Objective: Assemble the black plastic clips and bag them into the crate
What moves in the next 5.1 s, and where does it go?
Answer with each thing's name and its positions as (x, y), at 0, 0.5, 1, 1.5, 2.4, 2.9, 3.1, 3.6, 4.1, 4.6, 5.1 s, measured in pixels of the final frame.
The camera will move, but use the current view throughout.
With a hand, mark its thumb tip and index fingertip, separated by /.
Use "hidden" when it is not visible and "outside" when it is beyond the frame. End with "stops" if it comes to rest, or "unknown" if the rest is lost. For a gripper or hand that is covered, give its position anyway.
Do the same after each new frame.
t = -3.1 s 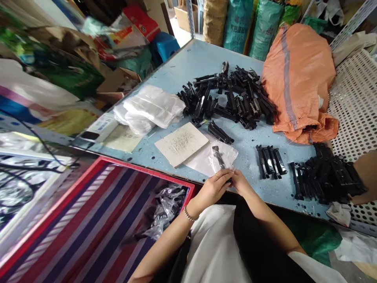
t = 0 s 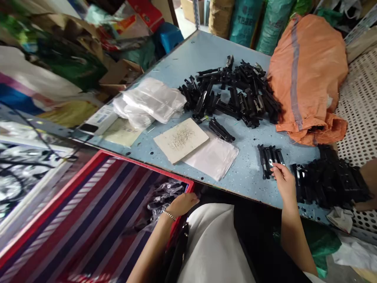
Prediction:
bunch of black plastic clips: (266, 160) (266, 161) (250, 154) (235, 155) (197, 148) (122, 130) (115, 130) stops
bunch of black plastic clips: (278, 158) (278, 158) (278, 158) (278, 158) (278, 158) (277, 160) (277, 159) (248, 155) (244, 147) (230, 144) (224, 164)
clear plastic bag: hidden (220, 157) (219, 157) (214, 156) (182, 151) (123, 132) (107, 130) stops
left hand: (198, 198)/(195, 204) (218, 165)/(220, 168) (214, 159)/(208, 159) (203, 161)/(209, 152) (201, 178)/(213, 172) (128, 150)/(128, 154) (176, 155)/(176, 159) (212, 155)/(208, 156) (203, 157)/(208, 154) (202, 159)/(211, 157) (206, 159)/(212, 145)
right hand: (274, 167)/(271, 164) (269, 170)/(271, 164) (251, 167)/(248, 166) (238, 166)/(234, 166) (231, 178)/(227, 171) (278, 166)/(281, 163) (278, 167)/(278, 168) (245, 165)/(243, 165) (242, 156)/(241, 158) (226, 153)/(226, 155) (225, 170)/(222, 175)

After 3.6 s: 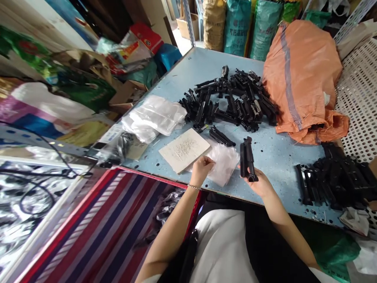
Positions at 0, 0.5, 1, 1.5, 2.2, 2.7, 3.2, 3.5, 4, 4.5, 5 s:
bunch of black plastic clips: (248, 159) (243, 151) (229, 150) (225, 170) (168, 155) (129, 146) (137, 147) stops
bunch of black plastic clips: (222, 137) (222, 137) (222, 137) (222, 137) (222, 137) (233, 131) (255, 166) (259, 163) (251, 158) (249, 159) (251, 161)
clear plastic bag: (223, 163) (220, 162) (218, 169) (219, 163) (166, 154) (129, 148) (137, 149) stops
left hand: (215, 162)/(211, 163) (205, 165)/(210, 161) (205, 166)/(214, 164) (208, 167)/(213, 153) unknown
right hand: (247, 169)/(244, 169) (243, 161)/(243, 162) (227, 159)/(228, 161) (227, 176)/(225, 181) (229, 151)/(224, 148) (240, 139)/(234, 136) (268, 163)/(267, 163) (271, 150)/(264, 164) (251, 177)/(255, 183) (250, 179)/(255, 182) (247, 186)/(254, 186)

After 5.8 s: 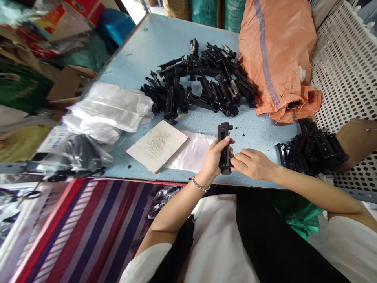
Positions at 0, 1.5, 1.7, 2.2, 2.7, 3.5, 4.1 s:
bunch of black plastic clips: (224, 148) (261, 162) stops
bunch of black plastic clips: hidden (230, 136) (227, 137) (244, 163) (253, 162) stops
bunch of black plastic clips: hidden hidden hidden (239, 99) (228, 122) (221, 141) (243, 163)
left hand: (230, 136)/(231, 138) (237, 135)/(230, 138) (232, 132)/(229, 137) (240, 159)/(239, 150) (230, 129)/(234, 130) (222, 137)/(219, 134) (226, 138)/(223, 132)
right hand: (230, 169)/(234, 168) (237, 122)/(236, 130) (232, 153)/(235, 156) (234, 101)/(240, 99) (250, 134)/(244, 144) (228, 153)/(232, 157) (234, 107)/(235, 118)

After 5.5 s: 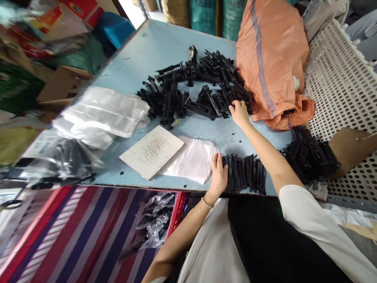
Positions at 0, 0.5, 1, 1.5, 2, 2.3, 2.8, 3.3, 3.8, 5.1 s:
bunch of black plastic clips: (260, 175) (260, 175) (260, 175) (260, 175) (257, 172) (252, 159) stops
bunch of black plastic clips: (250, 173) (250, 173) (250, 173) (250, 173) (247, 172) (244, 161) (247, 156) stops
bunch of black plastic clips: (228, 173) (226, 161) stops
bunch of black plastic clips: (232, 101) (224, 98) (222, 151) (208, 162) (218, 176) (214, 171) (230, 158) (193, 150) (204, 141) (177, 161)
left hand: (227, 165)/(221, 153) (220, 162)/(218, 151) (225, 139)/(229, 144) (211, 146)/(217, 156) (220, 164)/(219, 159) (209, 155)/(218, 160) (206, 165)/(207, 164) (194, 163)/(194, 164) (201, 163)/(202, 165) (196, 181)/(205, 168)
right hand: (230, 106)/(231, 104) (226, 104)/(226, 104) (240, 142)/(239, 148) (218, 174)/(224, 172) (251, 170)/(257, 160) (246, 159)/(246, 151) (237, 169)/(235, 164) (210, 154)/(203, 159) (218, 147)/(211, 150) (208, 166)/(204, 171)

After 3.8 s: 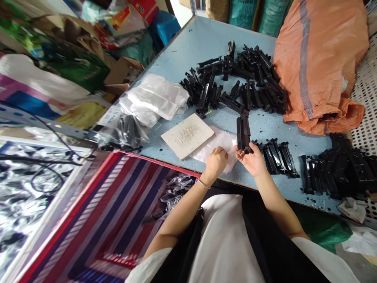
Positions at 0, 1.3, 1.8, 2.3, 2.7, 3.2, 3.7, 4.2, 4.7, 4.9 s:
bunch of black plastic clips: (268, 158) (268, 158) (268, 158) (268, 158) (268, 158) (268, 158) (268, 158) (265, 160) (257, 159) (233, 165)
bunch of black plastic clips: (259, 151) (259, 151) (259, 151) (254, 154) (247, 148) (236, 158) (181, 125) (135, 120) stops
bunch of black plastic clips: (243, 132) (221, 146) (151, 122) (154, 128) stops
clear plastic bag: (220, 149) (221, 149) (151, 126) (148, 132) stops
clear plastic bag: hidden hidden (221, 149) (224, 150) (223, 151) (228, 151) (180, 129) (133, 122) stops
left hand: (226, 155)/(227, 157) (224, 170)/(237, 159) (155, 156)/(166, 153) (224, 158)/(225, 158) (221, 152)/(219, 154) (224, 168)/(237, 157) (178, 155)/(189, 152) (167, 146)/(170, 146) (222, 153)/(219, 155) (215, 154)/(219, 153)
right hand: (249, 142)/(241, 144) (235, 158)/(231, 163) (232, 170)/(228, 164) (254, 154)/(245, 148) (255, 153)/(254, 152) (236, 165)/(236, 171) (237, 171)/(232, 164) (270, 165)/(273, 168) (257, 169)/(257, 172) (238, 172)/(236, 174)

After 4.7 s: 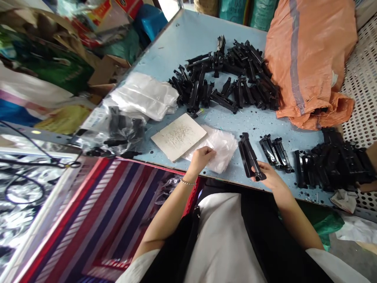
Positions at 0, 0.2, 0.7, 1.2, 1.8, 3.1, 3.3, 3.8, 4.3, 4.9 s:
bunch of black plastic clips: (282, 154) (282, 154) (282, 154) (282, 154) (282, 154) (282, 154) (282, 154) (282, 154) (280, 147) (272, 149)
bunch of black plastic clips: (270, 151) (270, 151) (270, 151) (270, 151) (262, 146) (223, 163) (220, 149) (144, 122) (144, 133) (144, 133)
bunch of black plastic clips: (250, 156) (227, 164) (221, 147) (108, 107) (126, 115) stops
clear plastic bag: (219, 150) (219, 149) (221, 150) (108, 110) (124, 118) stops
clear plastic bag: hidden hidden hidden (214, 149) (217, 149) (217, 148) (221, 150) (145, 126) (143, 135) (143, 135)
left hand: (215, 152)/(212, 154) (209, 153)/(213, 153) (228, 180)/(237, 165) (124, 133)/(124, 137) (215, 156)/(213, 156) (208, 160)/(216, 145) (223, 178)/(238, 165) (150, 153)/(167, 150) (185, 160)/(189, 162) (216, 153)/(216, 152)
right hand: (251, 167)/(251, 170) (232, 170)/(231, 173) (225, 166)/(225, 165) (267, 155)/(266, 149) (261, 153)/(262, 151) (228, 171)/(227, 168) (228, 165)/(229, 164) (240, 164)/(238, 160) (274, 148)/(277, 143) (271, 157)/(272, 157)

